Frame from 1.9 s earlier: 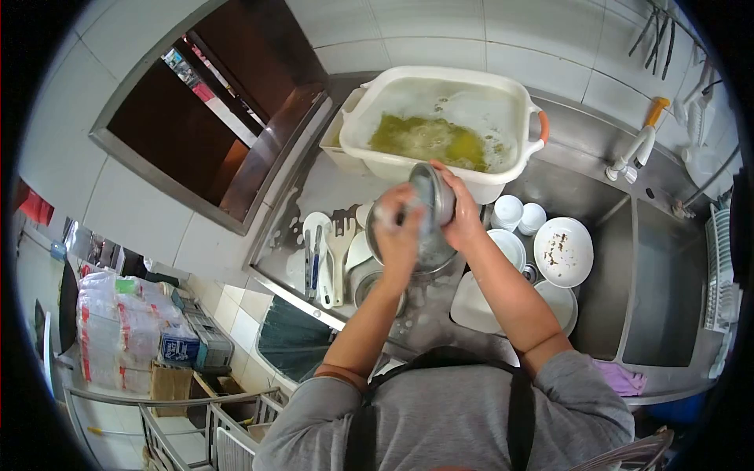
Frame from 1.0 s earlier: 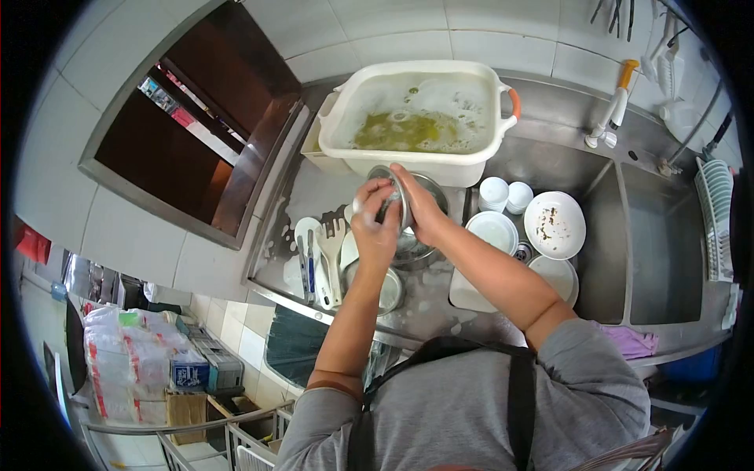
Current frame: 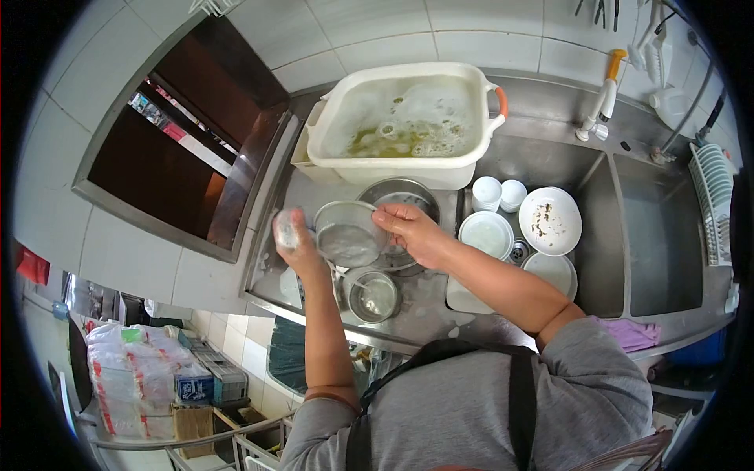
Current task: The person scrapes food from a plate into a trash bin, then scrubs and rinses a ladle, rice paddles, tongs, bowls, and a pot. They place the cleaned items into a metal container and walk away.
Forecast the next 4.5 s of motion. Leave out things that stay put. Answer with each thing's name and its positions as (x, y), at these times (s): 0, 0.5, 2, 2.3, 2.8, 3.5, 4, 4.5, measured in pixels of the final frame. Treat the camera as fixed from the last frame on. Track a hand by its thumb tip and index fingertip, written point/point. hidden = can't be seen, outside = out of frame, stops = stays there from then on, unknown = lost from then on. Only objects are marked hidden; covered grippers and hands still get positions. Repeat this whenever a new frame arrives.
small steel bowl: (349, 233) (331, 229) (373, 295) (373, 295) (373, 295) (373, 295) hidden hidden
small steel bowl: hidden (407, 220) (376, 214) (378, 206) (364, 240) (355, 221) (372, 292) (372, 292)
small steel bowl: hidden hidden hidden hidden hidden hidden (396, 225) (379, 217)
blue-grey scouring cloth: (285, 228) hidden (355, 216) (369, 243) (305, 243) (320, 272) (330, 289) (331, 234)
left hand: (304, 214)/(305, 210) (300, 236)/(320, 224) (383, 223)/(382, 204) (363, 227)/(371, 208) (320, 230)/(307, 224) (318, 250)/(326, 231) (345, 280)/(331, 281) (317, 230)/(315, 217)
right hand: (375, 213)/(369, 217) (347, 275)/(330, 254) (370, 201)/(376, 177) (361, 219)/(359, 177) (374, 215)/(365, 218) (361, 268)/(336, 248) (410, 248)/(386, 232) (375, 237)/(378, 198)

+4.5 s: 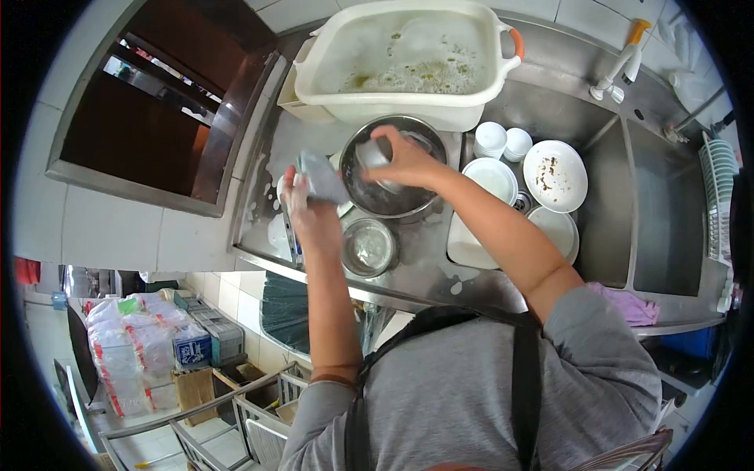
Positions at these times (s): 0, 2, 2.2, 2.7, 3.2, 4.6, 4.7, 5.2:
small steel bowl: (377, 158) (349, 175) (335, 219) (360, 251) stops
large steel pot: (394, 166) (394, 166) (394, 166) (394, 166) (423, 171) (535, 164) (539, 181) (480, 186)
blue-grey scouring cloth: (320, 179) (306, 208) (284, 226) (308, 227) (348, 165) (530, 46) (441, 28) (406, 61)
left hand: (304, 174)/(302, 159) (315, 191)/(306, 172) (304, 212)/(293, 208) (328, 217)/(314, 212) (366, 172)/(355, 153) (540, 64)/(545, 40) (446, 36)/(447, 20) (424, 44)/(418, 48)
right hand: (372, 182)/(375, 138) (361, 220)/(336, 200) (358, 225)/(338, 212) (391, 209)/(387, 202) (465, 155)/(468, 129) (563, 207)/(576, 168) (576, 197)/(578, 161) (525, 177)/(509, 131)

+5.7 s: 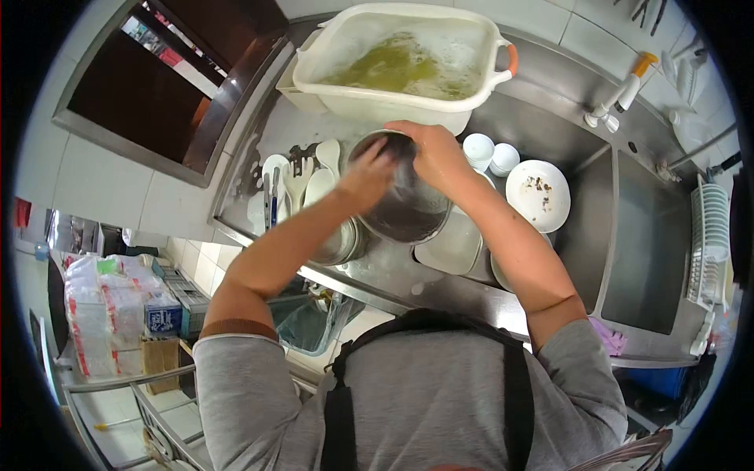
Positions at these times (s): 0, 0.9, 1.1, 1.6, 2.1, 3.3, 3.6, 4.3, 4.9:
large steel pot: (398, 188) (389, 177) (391, 166) (385, 173) (374, 180) (339, 207) (356, 198) (442, 193) (433, 214)
blue-grey scouring cloth: (392, 159) (435, 211) (410, 201) (385, 141) (411, 148) (307, 183) (344, 211) (385, 168) (451, 162)
left hand: (406, 212)/(412, 191) (417, 220)/(428, 196) (425, 208)/(424, 188) (380, 170)/(394, 147) (414, 155)/(412, 147) (320, 195)/(312, 177) (368, 220)/(348, 192) (366, 147)/(404, 133) (454, 158)/(465, 135)
right hand: (426, 146)/(388, 122) (417, 144)/(396, 120) (410, 139)/(389, 109) (403, 134)/(377, 116) (428, 144)/(400, 117) (389, 210)/(382, 180) (390, 211)/(394, 208) (504, 202)/(487, 191) (493, 201)/(490, 187)

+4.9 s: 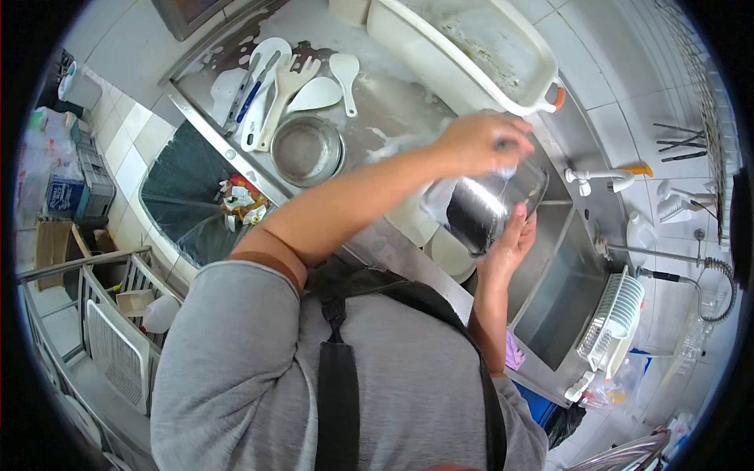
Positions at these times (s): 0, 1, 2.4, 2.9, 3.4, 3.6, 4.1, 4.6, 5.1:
large steel pot: (485, 191) (422, 144) (439, 145) (439, 141) (451, 136) (460, 136) (424, 121) (458, 164) (495, 163)
blue-grey scouring cloth: (507, 153) (328, 115) (472, 108) (439, 92) (418, 88) (409, 148) (360, 104) (412, 87) (473, 186)
left hand: (517, 153)/(529, 140) (341, 93)/(336, 105) (474, 114)/(485, 111) (442, 100)/(441, 87) (416, 90)/(412, 79) (404, 147)/(402, 143) (386, 90)/(358, 80) (417, 60)/(444, 82) (471, 241)/(503, 214)
right hand: (527, 206)/(520, 191) (418, 180)/(433, 172) (487, 153)/(487, 111) (481, 155)/(492, 110) (478, 164)/(505, 126) (483, 172)/(514, 149) (405, 167)/(411, 157) (529, 164)/(517, 153) (526, 199)/(517, 192)

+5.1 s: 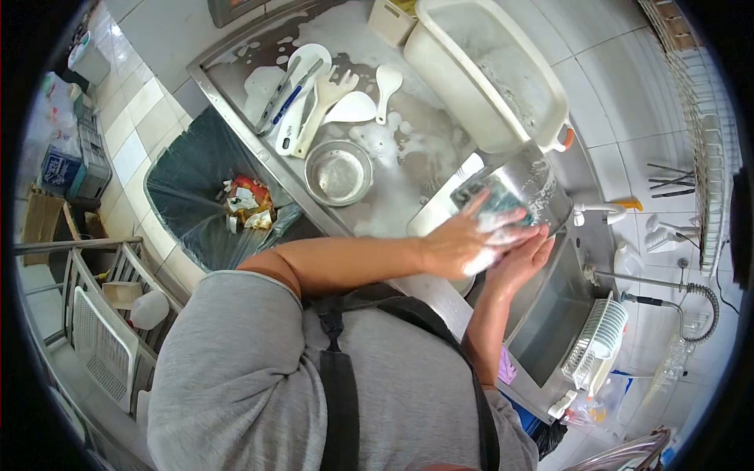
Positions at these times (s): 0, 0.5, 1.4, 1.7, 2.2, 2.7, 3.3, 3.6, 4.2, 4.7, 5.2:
small steel bowl: (339, 172) (339, 172) (339, 172) (339, 172) (339, 172) (356, 199) (480, 145) (454, 135) (462, 167) (462, 175) (458, 175)
large steel pot: (514, 194) (479, 162) (450, 145) (451, 146) (451, 146) (451, 146) (451, 146) (456, 147) (452, 161) (454, 173) (446, 166)
blue-grey scouring cloth: (501, 214) (413, 193) outside outside hidden hidden hidden hidden hidden hidden hidden
bunch of serving utensils: (304, 100) (304, 100) (304, 100) (310, 91) (326, 71) (365, 75) (385, 84) (347, 76) (327, 76) (334, 75) (327, 72)
left hand: (498, 261)/(527, 240) (439, 153)/(454, 162) (343, 72)/(320, 17) (319, 119)/(314, 62) (310, 89)/(317, 56) (362, 92)/(350, 74) (388, 99)/(385, 70) (339, 89)/(346, 58) (314, 80)/(329, 57) (321, 75)/(339, 56) (320, 77)/(331, 52)
right hand: (544, 228)/(536, 222) (483, 209)/(491, 193) (441, 198)/(450, 166) (433, 196)/(452, 159) (470, 244)/(472, 227) (375, 201)/(386, 180) (501, 162)/(510, 147) (484, 174)/(506, 158) (465, 200)/(456, 201) (461, 216)/(451, 209) (460, 216)/(471, 210)

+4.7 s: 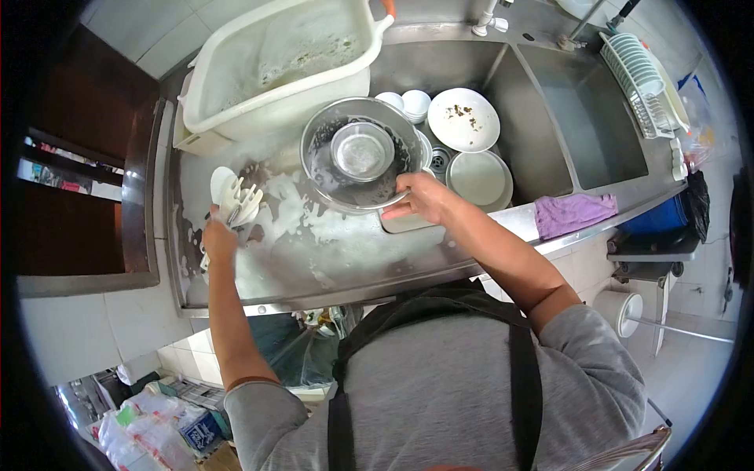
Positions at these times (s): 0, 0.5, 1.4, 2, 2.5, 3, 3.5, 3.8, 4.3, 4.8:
small steel bowl: (362, 151) (359, 156) (530, 141) hidden hidden hidden hidden hidden hidden hidden
large steel pot: (359, 154) (347, 162) (511, 149) (523, 143) (513, 161) (517, 155) (517, 154) (514, 158) (509, 150) (472, 83)
bunch of serving utensils: (230, 215) (225, 220) (418, 194) (542, 145) (521, 152) (524, 151) (529, 146) (526, 150) (518, 145) (479, 85)
left hand: (225, 226)/(215, 205) (226, 227)/(210, 209) (426, 218)/(394, 184) (576, 121)/(554, 107) (503, 26)/(500, 25) (507, 24)/(507, 25) (503, 21)/(501, 21) (502, 27)/(502, 26) (482, 55)/(483, 57) (487, 44)/(485, 45)
right hand: (395, 181)/(387, 183) (389, 189)/(404, 158) (549, 188)/(544, 161) (561, 171)/(547, 151) (548, 177)/(534, 168) (550, 169)/(536, 164) (546, 170)/(531, 164) (546, 172)/(530, 164) (541, 167)/(526, 155) (503, 98)/(490, 89)

